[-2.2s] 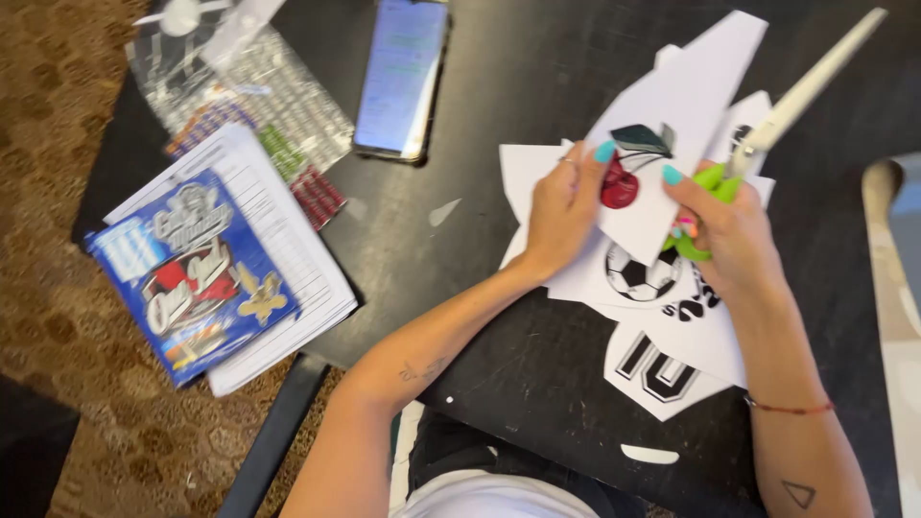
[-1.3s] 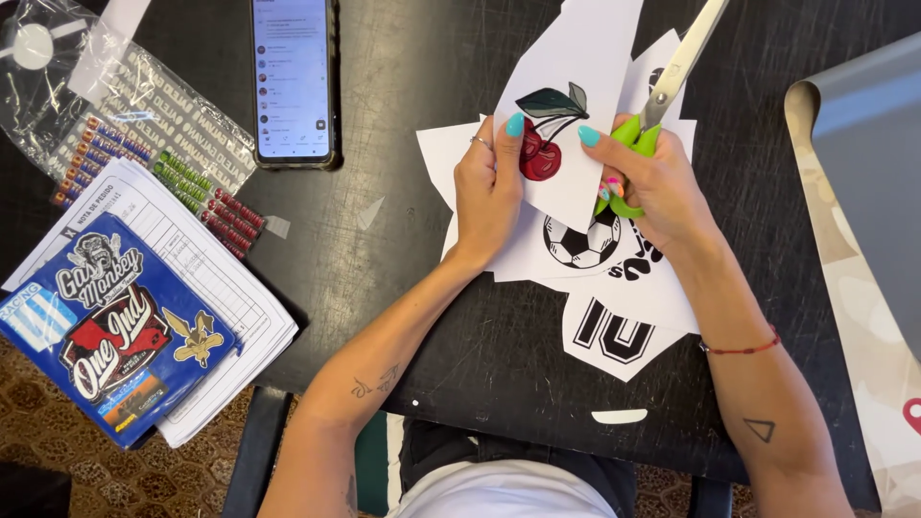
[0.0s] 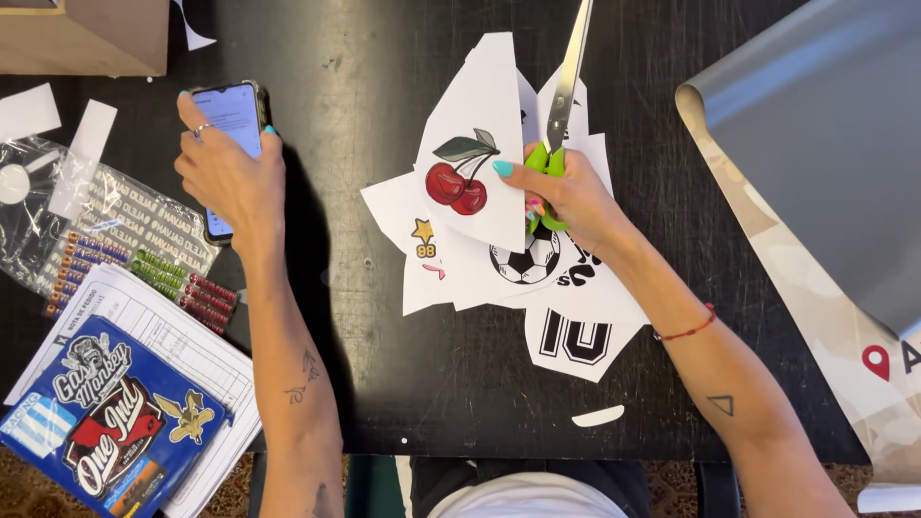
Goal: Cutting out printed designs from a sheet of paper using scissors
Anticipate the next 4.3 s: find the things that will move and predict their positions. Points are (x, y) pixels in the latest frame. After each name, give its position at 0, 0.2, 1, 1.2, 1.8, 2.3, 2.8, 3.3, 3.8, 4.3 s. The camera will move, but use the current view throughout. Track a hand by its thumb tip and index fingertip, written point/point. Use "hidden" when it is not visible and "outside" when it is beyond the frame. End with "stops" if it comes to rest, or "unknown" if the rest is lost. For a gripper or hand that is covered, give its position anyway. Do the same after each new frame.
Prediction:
white paper with cherry print: (475, 151) (470, 152) (408, 55) (431, 75) (430, 103) (469, 123) (482, 100) (468, 95) (453, 86) (433, 91)
green-handled scissors: (554, 137) (554, 134) (618, 174) (574, 200) (562, 204) (572, 215) (585, 190) (586, 177) (584, 185) (575, 191)
left hand: (263, 134)/(177, 100) (273, 123)/(190, 87) (386, 124)/(378, 101) (412, 145)/(401, 155) (420, 197)/(407, 200) (454, 215)/(424, 245) (445, 189)/(459, 170) (425, 178)/(430, 155) (405, 177)/(409, 129) (371, 172)/(389, 143)
right hand: (498, 172)/(535, 183) (496, 172)/(525, 186) (582, 262)/(590, 185) (560, 274)/(547, 212) (522, 277)/(527, 222) (523, 280)/(524, 199) (536, 248)/(534, 181) (537, 241)/(544, 194) (536, 248)/(536, 206) (532, 256)/(532, 217)

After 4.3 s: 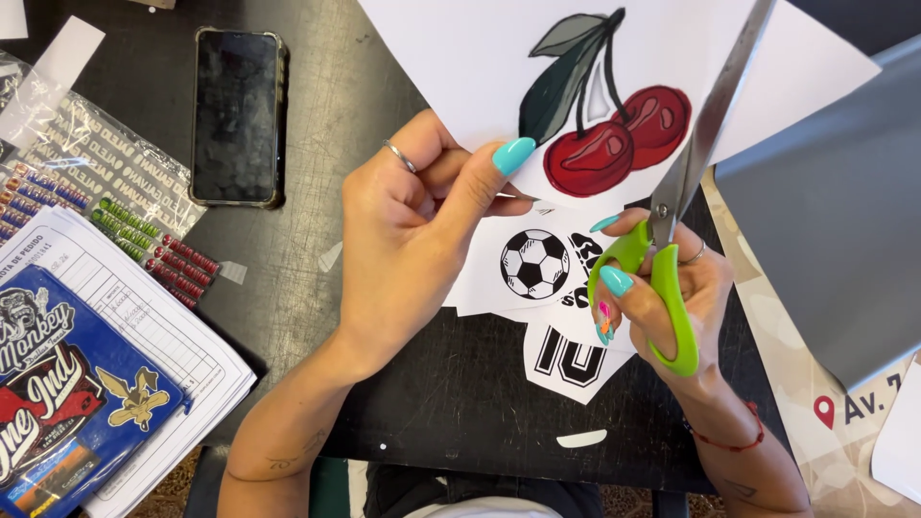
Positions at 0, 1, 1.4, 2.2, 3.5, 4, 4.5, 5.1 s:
white paper with cherry print: (604, 83) (551, 181) (537, 195) (516, 202) (497, 214) (503, 217) (556, 238) (555, 242)
green-handled scissors: (663, 213) (601, 284) (589, 294) (576, 297) (562, 312) (565, 313) (580, 311) (579, 311)
left hand: (513, 156)/(524, 129) (508, 215)/(504, 228) (493, 227)/(494, 232) (464, 216)/(472, 198) (434, 208)/(445, 180) (459, 222)/(446, 176) (513, 278)/(500, 194) (507, 276)/(506, 197)
right hand: (608, 271)/(605, 232) (579, 331)/(570, 310) (573, 342)/(562, 317) (558, 343)/(551, 326) (553, 360)/(542, 342) (551, 360)/(545, 345) (546, 361)/(545, 324) (552, 357)/(547, 327)

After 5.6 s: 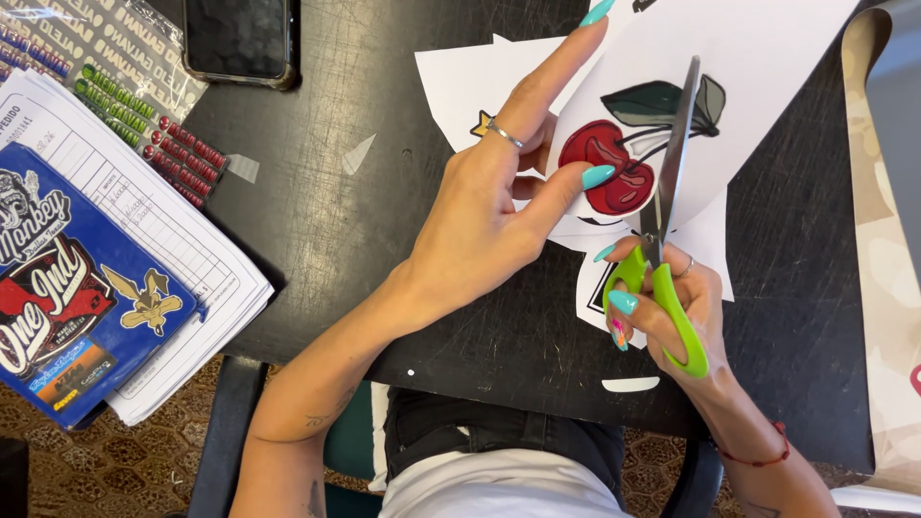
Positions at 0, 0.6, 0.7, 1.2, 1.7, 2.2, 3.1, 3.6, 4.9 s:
white paper with cherry print: (662, 124) (654, 124) (651, 123) (649, 129) (643, 134) (643, 130) (665, 144) (665, 150) (653, 157)
green-handled scissors: (651, 237) (646, 240) (645, 241) (636, 247) (631, 250) (631, 247) (654, 244) (660, 246) (649, 257)
left hand: (572, 174)/(593, 35) (583, 163)/(583, 18) (575, 160)/(577, 21) (567, 147)/(566, 14) (563, 141)/(551, 20) (563, 139)/(544, 18) (593, 177)/(573, 164) (623, 225)/(604, 227) (591, 151)/(563, 184)
right hand: (615, 294)/(608, 261) (610, 292)/(606, 266) (614, 296)/(604, 269) (609, 298)/(600, 275) (602, 302)/(596, 277) (602, 302)/(596, 280) (622, 302)/(608, 263) (628, 305)/(609, 244) (611, 291)/(601, 282)

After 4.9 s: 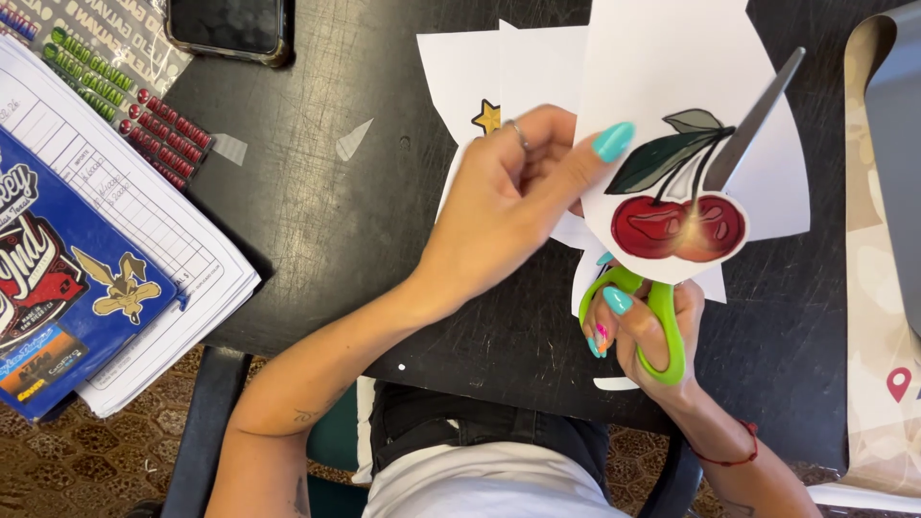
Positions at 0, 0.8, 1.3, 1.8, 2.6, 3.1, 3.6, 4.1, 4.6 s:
white paper with cherry print: (679, 158) (688, 173) (692, 175) (713, 184) (723, 185) (716, 178) (695, 173) (658, 169) (629, 159)
green-handled scissors: (655, 259) (673, 267) (679, 266) (689, 261) (695, 250) (700, 247) (686, 254) (671, 255) (650, 250)
left hand: (615, 149)/(581, 183) (621, 186)/(604, 209) (628, 197)/(610, 215) (645, 212)/(600, 238) (656, 230)/(650, 245) (651, 213)/(633, 229) (624, 173)/(587, 214) (601, 131)/(565, 178) (585, 108)/(570, 141)
right hand: (616, 292)/(605, 282) (623, 284)/(627, 256) (627, 284)/(618, 279) (639, 283)/(635, 250) (640, 280)/(645, 241) (647, 282)/(652, 239) (636, 294)/(634, 268) (623, 296)/(617, 282) (611, 302)/(602, 278)

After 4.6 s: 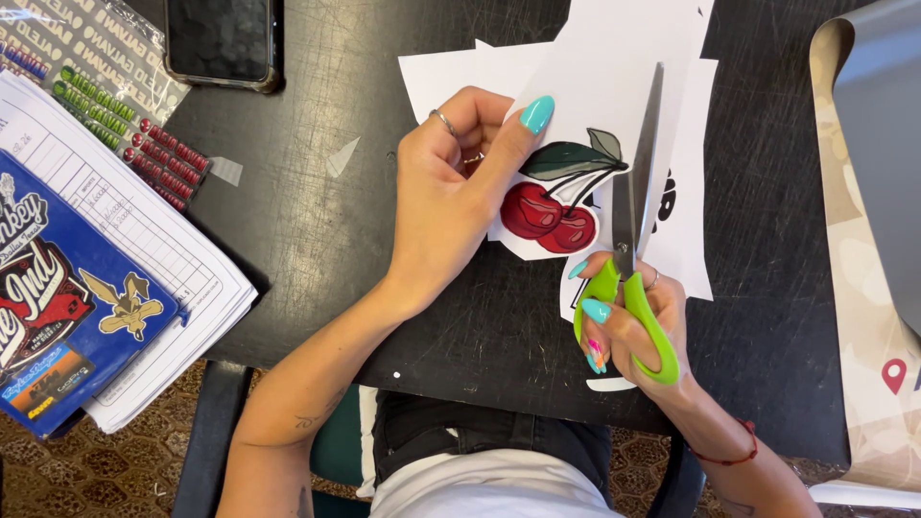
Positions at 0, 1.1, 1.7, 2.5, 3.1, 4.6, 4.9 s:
white paper with cherry print: (583, 161) (532, 158) (576, 171) (591, 180) (583, 172) (554, 158) (551, 154)
green-handled scissors: (625, 249) (594, 261) (612, 256) (631, 246) (628, 245) (612, 253) (609, 253)
left hand: (538, 117)/(529, 147) (509, 103)/(492, 93) (546, 171)/(568, 97) (563, 186)/(559, 111) (562, 177)/(554, 95) (543, 143)/(507, 55) (528, 142)/(504, 57)
right hand: (590, 301)/(582, 278) (566, 315)/(556, 294) (573, 318)/(564, 270) (590, 304)/(578, 265) (588, 297)/(582, 269) (578, 303)/(572, 285) (576, 304)/(570, 286)

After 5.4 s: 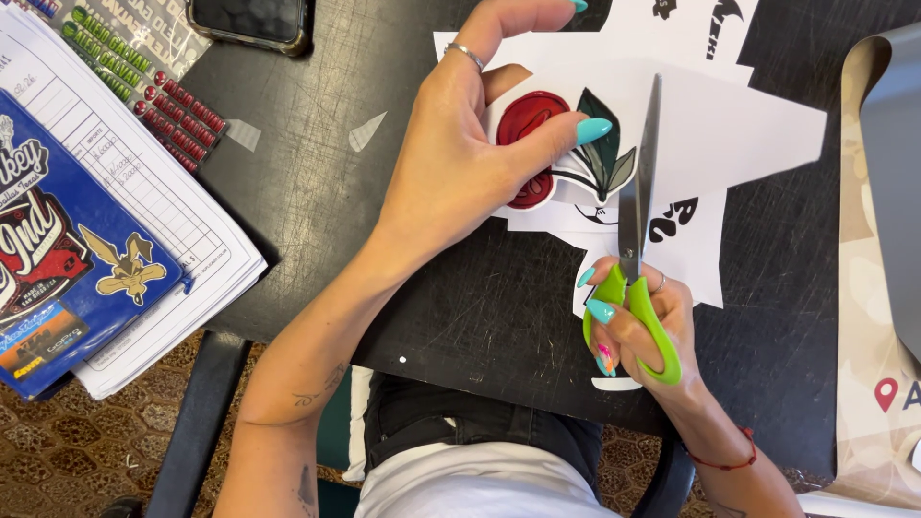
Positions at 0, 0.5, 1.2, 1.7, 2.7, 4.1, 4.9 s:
white paper with cherry print: (599, 137) (590, 136) (667, 148) (652, 142) (677, 126) (695, 137) (690, 142)
green-handled scissors: (630, 255) (625, 254) (663, 241) (661, 236) (636, 252) (638, 256) (631, 259)
left hand: (584, 121)/(570, 26) (579, 120)/(561, 17) (640, 198)/(609, 234) (626, 182)/(623, 188) (609, 183)/(620, 157) (617, 183)/(636, 160) (613, 176)/(595, 133)
right hand: (595, 299)/(588, 286) (590, 300)/(585, 287) (614, 292)/(611, 257) (614, 273)/(610, 258) (591, 305)/(590, 258) (589, 307)/(595, 269) (586, 306)/(589, 278)

